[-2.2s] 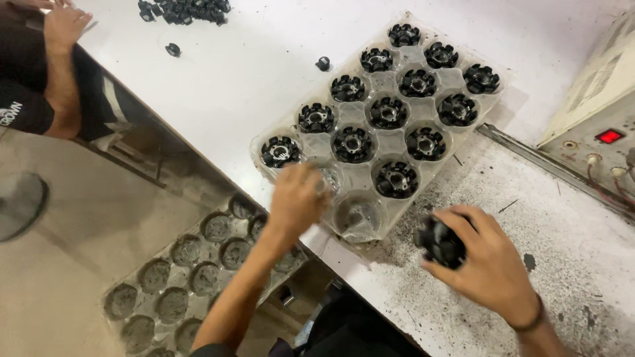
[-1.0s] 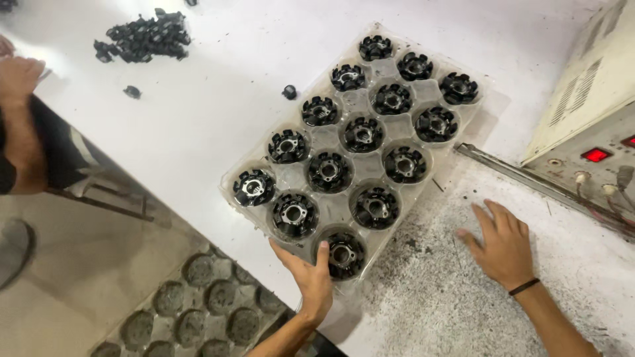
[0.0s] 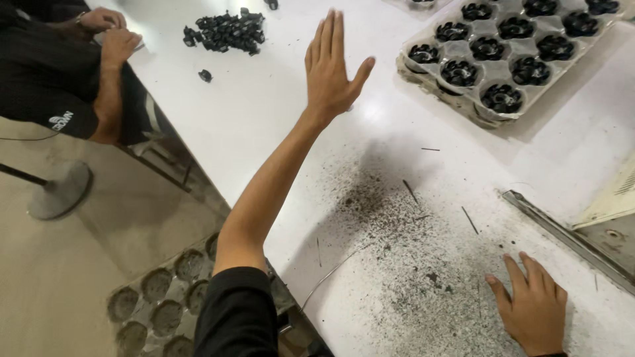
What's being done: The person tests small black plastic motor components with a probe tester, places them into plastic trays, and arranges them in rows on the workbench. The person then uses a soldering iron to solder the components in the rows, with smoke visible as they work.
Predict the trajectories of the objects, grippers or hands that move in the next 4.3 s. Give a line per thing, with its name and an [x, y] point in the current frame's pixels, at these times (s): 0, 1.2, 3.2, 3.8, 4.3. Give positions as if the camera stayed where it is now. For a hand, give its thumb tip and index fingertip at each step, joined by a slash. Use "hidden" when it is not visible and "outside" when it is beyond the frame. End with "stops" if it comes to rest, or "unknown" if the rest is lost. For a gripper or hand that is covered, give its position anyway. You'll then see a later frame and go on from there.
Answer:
left hand: [370, 68]/[336, 28] [462, 244]/[463, 240] [500, 318]/[514, 310] [447, 262]/[460, 225] [318, 181]/[304, 160]
right hand: [490, 279]/[507, 258] [506, 270]/[517, 256] [490, 322]/[496, 317] [490, 325]/[502, 321] [419, 240]/[437, 211]

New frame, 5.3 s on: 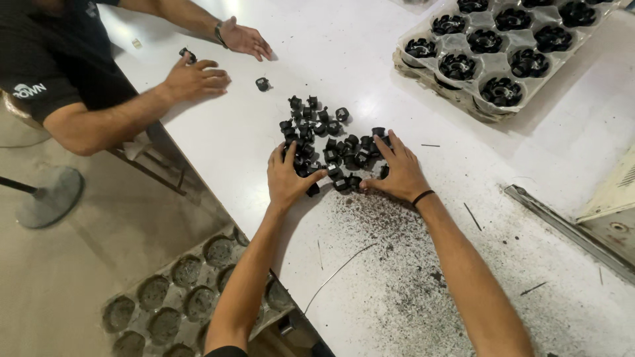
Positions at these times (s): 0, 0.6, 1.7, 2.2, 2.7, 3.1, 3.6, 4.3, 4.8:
pile of small black plastic components: [332, 147] [334, 150] [338, 153] [385, 190] [410, 208] [486, 284] [571, 338] outside outside
small black plastic component: hidden hidden hidden hidden hidden [507, 177] [510, 178] [576, 271] [576, 271]
left hand: [326, 175]/[292, 141] [315, 172]/[290, 149] [323, 113]/[316, 88] [383, 142]/[378, 110] [409, 180]/[400, 147] [493, 247]/[498, 219] [520, 196]/[534, 179] [601, 328]/[583, 287] [529, 336]/[561, 333]
right hand: [359, 186]/[377, 134] [371, 175]/[385, 135] [369, 174]/[385, 138] [374, 134]/[381, 105] [406, 168]/[401, 149] [497, 249]/[499, 229] outside/[405, 324] outside outside

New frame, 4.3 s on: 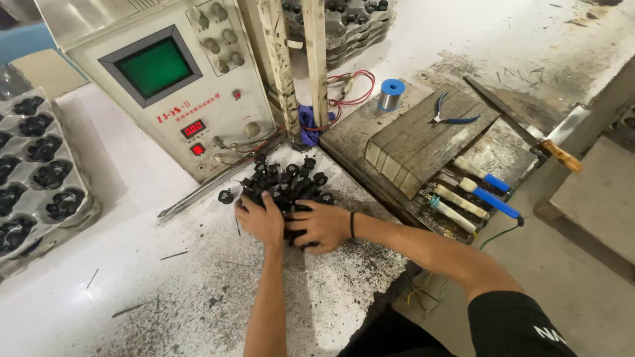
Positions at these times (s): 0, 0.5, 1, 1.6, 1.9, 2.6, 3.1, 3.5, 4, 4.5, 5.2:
pile of small black plastic components: [285, 193] [305, 178] stops
small black plastic component: hidden [270, 225] [269, 235] [254, 254] [254, 258] [272, 252] [264, 247] [268, 243] [269, 235] [261, 233] [248, 233]
small black plastic component: hidden hidden hidden hidden hidden [289, 204] [285, 234] [289, 237] [279, 246] [272, 244] [259, 245]
small black plastic component: hidden hidden hidden hidden hidden hidden hidden hidden hidden [292, 228] [289, 251]
left hand: [266, 191]/[242, 191] [274, 231]/[270, 212] [273, 241]/[272, 222] [257, 264]/[249, 247] [258, 260]/[260, 243] [278, 263]/[277, 244] [272, 257]/[268, 239] [272, 250]/[270, 233] [274, 240]/[276, 223] [277, 256]/[269, 234] [266, 256]/[262, 228]
right hand: [307, 251]/[300, 243] [295, 232]/[288, 227] [301, 236]/[292, 228] [280, 267]/[283, 252] [291, 265]/[289, 257] [300, 225]/[290, 214] [289, 237]/[283, 225] [300, 239]/[291, 234] [287, 238]/[290, 233] [298, 239]/[292, 232] [290, 262]/[286, 254]

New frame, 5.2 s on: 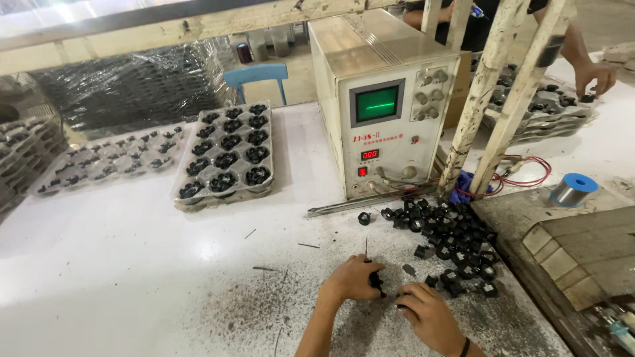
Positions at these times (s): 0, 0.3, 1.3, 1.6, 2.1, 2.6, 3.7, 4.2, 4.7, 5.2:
small black plastic component: [369, 265] [368, 264] [368, 266] [368, 264] [368, 264] [367, 265] [370, 267] [370, 266] [368, 265] [357, 258]
small black plastic component: [402, 302] [385, 300] [376, 296] [378, 296] [377, 294] [378, 295] [379, 296] [379, 295] [379, 293] [369, 284]
small black plastic component: hidden hidden hidden [426, 289] [410, 334] [387, 325] [381, 307] [381, 306] [382, 305] [372, 295]
small black plastic component: hidden hidden hidden hidden hidden hidden [437, 276] [408, 325] [386, 331] [377, 317]
left hand: [378, 294]/[383, 267] [374, 293]/[380, 268] [379, 314]/[381, 266] [377, 312]/[381, 267] [375, 310]/[381, 266] [378, 310]/[382, 268] [380, 330]/[387, 261] [382, 327]/[377, 261] [380, 325]/[374, 267] [370, 313]/[366, 259]
right hand: [399, 313]/[397, 303] [385, 309]/[388, 301] [419, 293]/[412, 276] [418, 313]/[410, 294] [405, 345]/[400, 323] [386, 337]/[385, 318] [434, 292]/[426, 280] [417, 335]/[409, 324] [392, 341]/[399, 340] [378, 327]/[387, 327]

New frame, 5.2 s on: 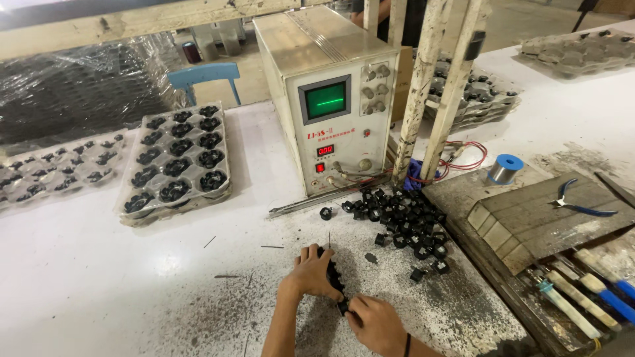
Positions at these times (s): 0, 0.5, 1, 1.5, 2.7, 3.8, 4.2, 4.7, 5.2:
small black plastic component: [344, 306] [342, 299] [342, 297] stops
small black plastic component: hidden [397, 258] [389, 241] [385, 273] [357, 339] [346, 318] stops
small black plastic component: hidden hidden hidden hidden [413, 277] [386, 302] [363, 329] [375, 330] outside
left hand: [338, 303]/[330, 252] [344, 316]/[338, 245] [338, 319]/[335, 249] [346, 316]/[342, 307] [347, 329]/[348, 322] [355, 345]/[354, 338] [352, 352]/[353, 341] stops
right hand: [346, 316]/[355, 314] [400, 276]/[387, 262] [393, 257]/[382, 238] [384, 280]/[381, 275] [369, 353]/[365, 339] [388, 313]/[390, 295] [376, 355]/[368, 322] [393, 338]/[380, 317] outside

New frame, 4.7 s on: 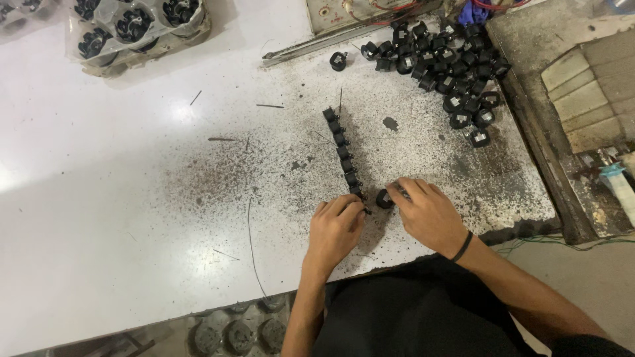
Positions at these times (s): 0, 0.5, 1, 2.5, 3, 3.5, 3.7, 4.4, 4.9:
small black plastic component: [385, 198] [366, 220] [362, 208] stops
small black plastic component: [338, 61] [338, 61] [338, 61] [350, 110] [357, 116] [356, 117] [353, 105] stops
small black plastic component: hidden hidden hidden [361, 132] [382, 107] [365, 131] [361, 125] stops
small black plastic component: hidden hidden hidden hidden [402, 75] [402, 75] [396, 91] [367, 146] [367, 141]
small black plastic component: hidden hidden hidden hidden hidden hidden hidden [427, 78] [380, 151]
left hand: [361, 214]/[360, 208] [358, 214]/[359, 208] [364, 228]/[364, 222] [347, 109]/[354, 100] [359, 127]/[365, 105] [361, 127]/[369, 108] [363, 143]/[368, 112] stops
right hand: [403, 204]/[393, 184] [370, 232]/[377, 229] [423, 167]/[419, 157] [366, 136]/[369, 134] [386, 120]/[384, 105] [375, 109]/[381, 105] [395, 97]/[402, 83] [426, 96]/[426, 84] [369, 151]/[380, 153]

